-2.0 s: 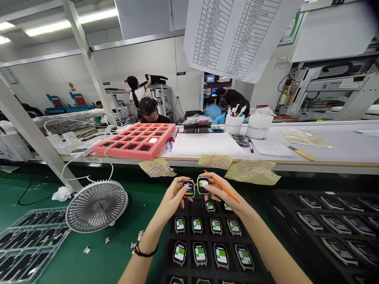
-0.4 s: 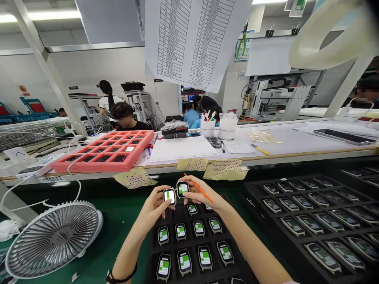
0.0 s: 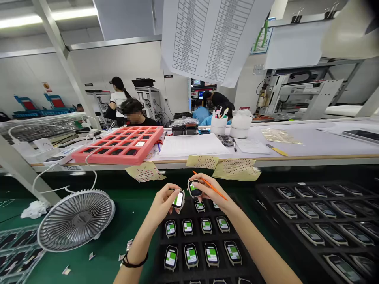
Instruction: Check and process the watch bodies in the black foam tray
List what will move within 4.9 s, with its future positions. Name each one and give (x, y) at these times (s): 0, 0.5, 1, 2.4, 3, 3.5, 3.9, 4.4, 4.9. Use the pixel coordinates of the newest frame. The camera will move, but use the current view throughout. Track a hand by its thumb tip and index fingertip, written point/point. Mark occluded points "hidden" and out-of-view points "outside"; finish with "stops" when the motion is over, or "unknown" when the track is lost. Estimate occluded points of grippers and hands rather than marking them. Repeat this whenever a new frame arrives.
silver smartwatch body: (178, 199) (180, 195) (176, 200) (178, 193) (178, 193) (174, 196) (177, 189) (175, 190) (174, 189)
left hand: (181, 189)/(180, 192) (186, 198)/(182, 188) (178, 187)/(179, 192) (180, 190)/(178, 185) (182, 193)/(179, 186) (180, 188)/(177, 190) (179, 191)/(178, 181) stops
right hand: (192, 182)/(190, 182) (191, 186)/(188, 184) (191, 183)/(188, 185) (191, 188)/(189, 182) (190, 191)/(189, 183) (191, 184)/(192, 184) (193, 185)/(189, 180) (192, 184)/(190, 180) (194, 182)/(188, 178)

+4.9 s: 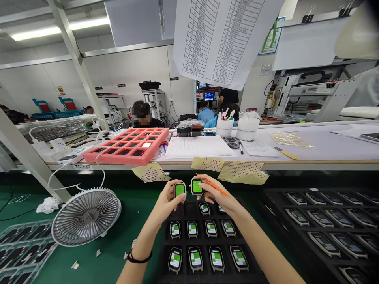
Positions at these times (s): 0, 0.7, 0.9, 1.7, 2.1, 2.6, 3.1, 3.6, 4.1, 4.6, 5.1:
silver smartwatch body: (179, 190) (182, 197) (181, 197) (186, 202) (190, 209) (188, 207) (188, 206) (187, 205) (188, 205) (189, 207) (190, 211)
silver smartwatch body: (197, 186) (187, 196) (187, 195) (188, 199) (195, 206) (193, 204) (194, 204) (194, 202) (194, 204) (195, 205) (197, 208)
orange stick tool: (213, 185) (204, 193) (203, 195) (203, 197) (212, 200) (211, 201) (214, 192) (237, 207) (239, 210) (242, 215) (241, 222)
left hand: (185, 192)/(182, 182) (195, 204)/(190, 189) (192, 202)/(188, 189) (187, 203)/(191, 192) (192, 210)/(195, 196) (189, 208)/(195, 194) (192, 208)/(194, 193) (192, 208)/(193, 192) (192, 208)/(194, 192) (193, 212)/(194, 195) (193, 214)/(197, 197)
right hand: (200, 183)/(194, 179) (191, 193)/(188, 191) (189, 202)/(187, 189) (190, 194)/(184, 187) (195, 208)/(183, 200) (192, 211)/(183, 196) (207, 183)/(193, 184) (224, 191)/(212, 212) (223, 193)/(212, 210) (225, 195)/(214, 213) (223, 200)/(212, 219)

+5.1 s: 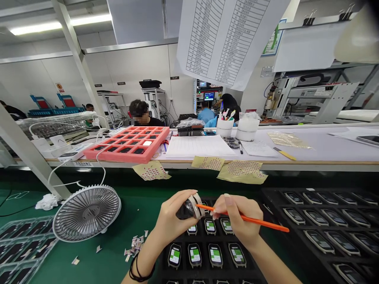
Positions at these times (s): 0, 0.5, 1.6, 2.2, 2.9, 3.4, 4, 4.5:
silver smartwatch body: (191, 207) (188, 201) (192, 197) (190, 197) (190, 196) (176, 187) (176, 188) (174, 204)
silver smartwatch body: (198, 205) (195, 199) (198, 193) (197, 194) (196, 193) (199, 191) (198, 190) (187, 205)
orange stick tool: (242, 218) (240, 205) (216, 200) (213, 202) (213, 198) (220, 196) (219, 196) (192, 202)
left hand: (194, 211)/(198, 194) (191, 206)/(193, 189) (193, 204)/(194, 189) (189, 204)/(188, 200) (192, 203)/(190, 190) (180, 195)/(170, 185) (180, 195)/(172, 185) (177, 210)/(177, 203)
right hand: (224, 197)/(213, 215) (221, 197)/(212, 204) (194, 201)/(212, 201) (191, 202)/(211, 203) (194, 196)/(211, 200) (202, 188)/(215, 197) (200, 188)/(216, 198) (185, 201)/(191, 204)

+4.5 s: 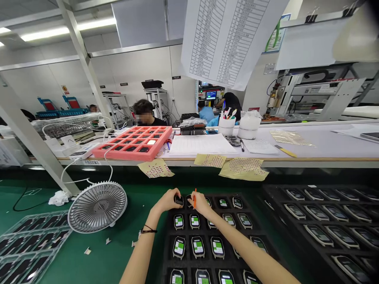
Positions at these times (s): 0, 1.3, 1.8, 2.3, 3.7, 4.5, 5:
orange stick tool: (195, 198) (220, 197) (225, 199) (230, 201) stops
silver smartwatch body: (208, 202) (218, 208) (213, 203) stops
left hand: (181, 206)/(180, 199) (210, 197)/(210, 199) (203, 190)/(205, 193) (211, 202)/(208, 195) (209, 198)/(210, 195) stops
right hand: (189, 197)/(194, 200) (214, 196)/(215, 197) (218, 189)/(216, 194) (221, 202)/(217, 194) (221, 201)/(218, 198) stops

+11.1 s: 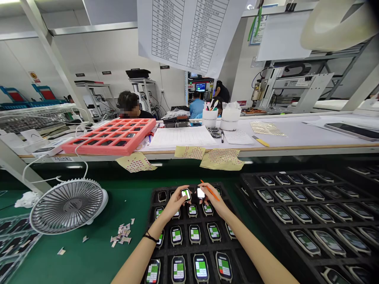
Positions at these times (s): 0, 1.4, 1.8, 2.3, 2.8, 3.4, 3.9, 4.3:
right hand: (201, 187)/(199, 188) (198, 191)/(198, 187) (198, 191)/(198, 187) (198, 191)/(197, 187) (198, 191)/(197, 186) (201, 187)/(197, 187) (197, 193)/(196, 184) (201, 187)/(198, 188)

